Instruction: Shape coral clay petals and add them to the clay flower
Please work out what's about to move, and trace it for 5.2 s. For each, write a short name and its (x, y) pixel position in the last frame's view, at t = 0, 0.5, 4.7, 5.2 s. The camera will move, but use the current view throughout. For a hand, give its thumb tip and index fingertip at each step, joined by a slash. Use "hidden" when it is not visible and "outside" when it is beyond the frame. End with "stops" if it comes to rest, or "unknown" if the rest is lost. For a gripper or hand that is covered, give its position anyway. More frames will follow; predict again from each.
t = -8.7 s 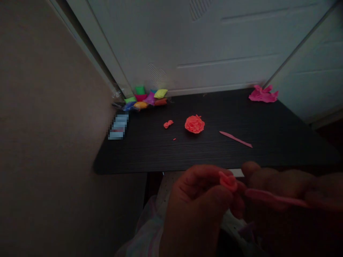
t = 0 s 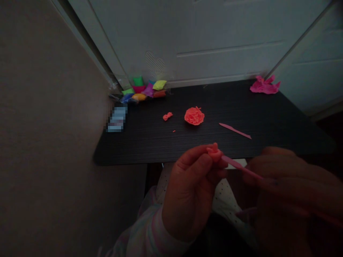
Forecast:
small folded coral clay petal: (214, 152) (191, 137) (191, 128) (191, 128)
left hand: (209, 153)/(213, 148) (189, 138)/(190, 134) (190, 130)/(189, 126) (190, 128)/(189, 126)

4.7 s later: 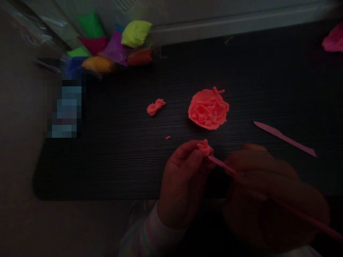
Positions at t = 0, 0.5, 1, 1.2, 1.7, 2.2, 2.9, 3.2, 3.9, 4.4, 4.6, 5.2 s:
small folded coral clay petal: (204, 148) (204, 148) (201, 147) (198, 146) (194, 147) (200, 151) (210, 136) (206, 111) (205, 115) (207, 115) (211, 109) (230, 107)
long thin pink sculpting tool: hidden hidden hidden hidden (277, 172) (282, 161) (280, 143) stops
left hand: (201, 150)/(201, 143) (202, 149)/(201, 144) (201, 149)/(199, 143) (195, 148)/(197, 143) (191, 148)/(194, 148) (194, 153)/(194, 158) (216, 149)/(203, 131) (207, 119)/(203, 107) (197, 122)/(203, 111) (198, 121)/(205, 110) (207, 116)/(214, 105) (224, 116)/(235, 100)

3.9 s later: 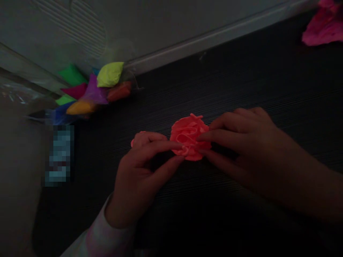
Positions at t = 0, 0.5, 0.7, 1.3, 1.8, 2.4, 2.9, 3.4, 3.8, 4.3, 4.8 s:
small folded coral clay petal: (186, 151) (188, 151) (188, 150) (203, 152) (197, 149) (199, 148) (198, 147) (199, 145) (200, 146) (202, 144) (198, 146)
left hand: (180, 158)/(183, 147) (180, 158)/(184, 147) (186, 156)/(189, 146) (200, 160)/(205, 147) (192, 156)/(193, 146) (192, 154)/(193, 147) (191, 152)/(191, 145) (192, 152)/(193, 143) (193, 152)/(193, 144) (197, 151)/(195, 144) (190, 150)/(191, 146)
right hand: (205, 148)/(202, 146) (206, 146)/(202, 144) (211, 143)/(209, 143) (216, 149)/(218, 151) (215, 143)/(211, 144) (210, 147)/(206, 150) (210, 147)/(205, 148) (209, 148)/(205, 147) (210, 148)/(208, 148) stops

